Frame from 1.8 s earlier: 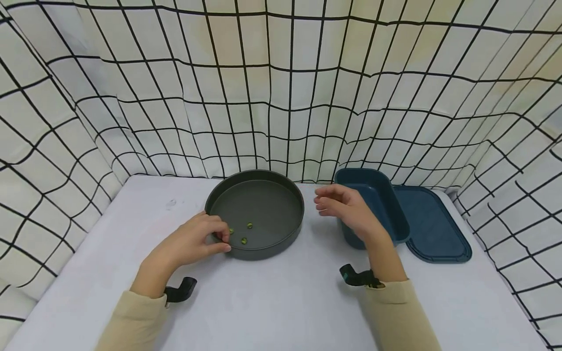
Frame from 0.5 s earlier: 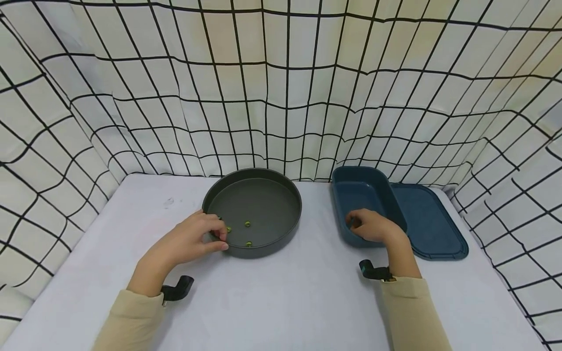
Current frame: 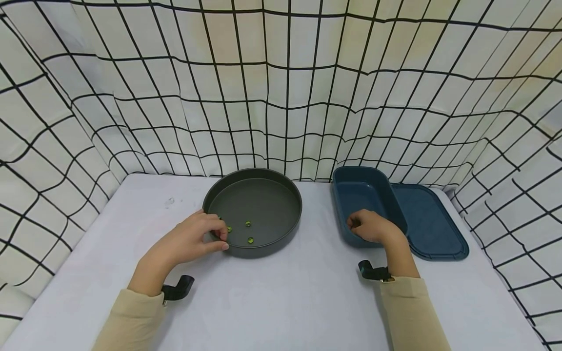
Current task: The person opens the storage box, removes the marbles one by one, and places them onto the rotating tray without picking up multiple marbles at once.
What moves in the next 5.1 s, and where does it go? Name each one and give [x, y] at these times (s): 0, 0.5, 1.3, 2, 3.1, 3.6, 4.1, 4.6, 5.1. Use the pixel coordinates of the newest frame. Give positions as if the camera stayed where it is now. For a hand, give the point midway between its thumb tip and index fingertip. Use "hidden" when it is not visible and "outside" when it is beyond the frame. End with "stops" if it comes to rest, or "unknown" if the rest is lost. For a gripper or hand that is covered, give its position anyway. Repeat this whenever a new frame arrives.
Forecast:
dark green glass marble: hidden hidden hidden [342, 194] [292, 192] [275, 205] [273, 211] [266, 215] [228, 218]
right hand: [340, 229] [336, 226] [340, 207] [332, 193] [281, 189] [267, 201] [262, 205] [258, 215] [259, 211]

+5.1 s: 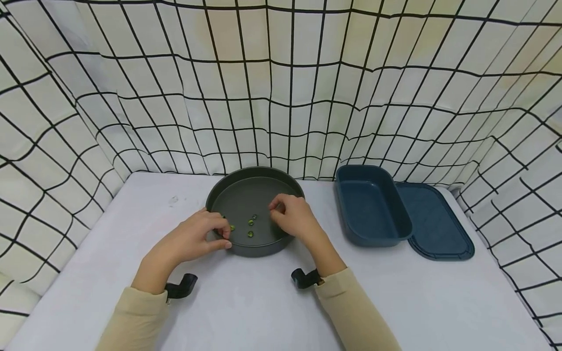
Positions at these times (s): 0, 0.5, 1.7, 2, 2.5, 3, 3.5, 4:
right hand: [262, 210] [316, 192] [341, 224] [342, 226] [341, 227] [342, 220] [345, 204] [342, 194]

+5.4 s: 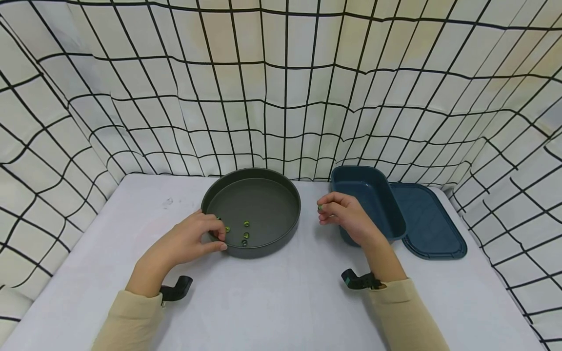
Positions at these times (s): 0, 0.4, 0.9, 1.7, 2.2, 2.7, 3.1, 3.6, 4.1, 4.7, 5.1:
teal green glass marble: [320, 208] [312, 212] [295, 200] [285, 201] [272, 213] [228, 215] stops
right hand: [310, 205] [301, 208] [284, 195] [272, 202] [261, 214] [257, 215] [268, 205] [336, 192] [343, 207] [336, 218] [334, 222]

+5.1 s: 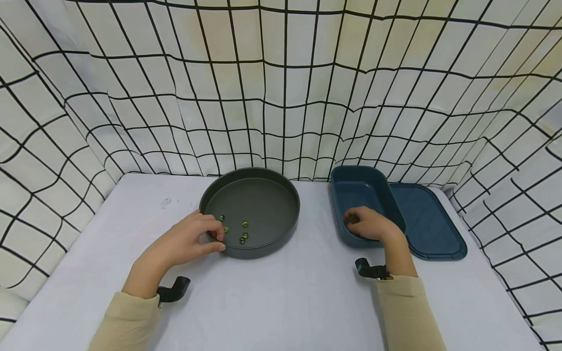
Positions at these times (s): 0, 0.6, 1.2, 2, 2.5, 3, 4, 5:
dark green glass marble: hidden hidden hidden hidden [333, 201] [324, 203] [307, 210] [270, 214]
right hand: [334, 223] [339, 230] [334, 219] [331, 198] [323, 199] [315, 200] [297, 206] [261, 211]

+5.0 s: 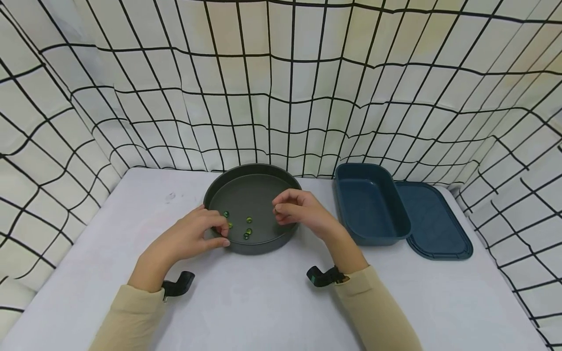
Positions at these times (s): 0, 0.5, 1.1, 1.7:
dark green glass marble: [274, 211] [262, 216] [258, 217] [252, 229]
right hand: [265, 207] [252, 212] [249, 215] [255, 208]

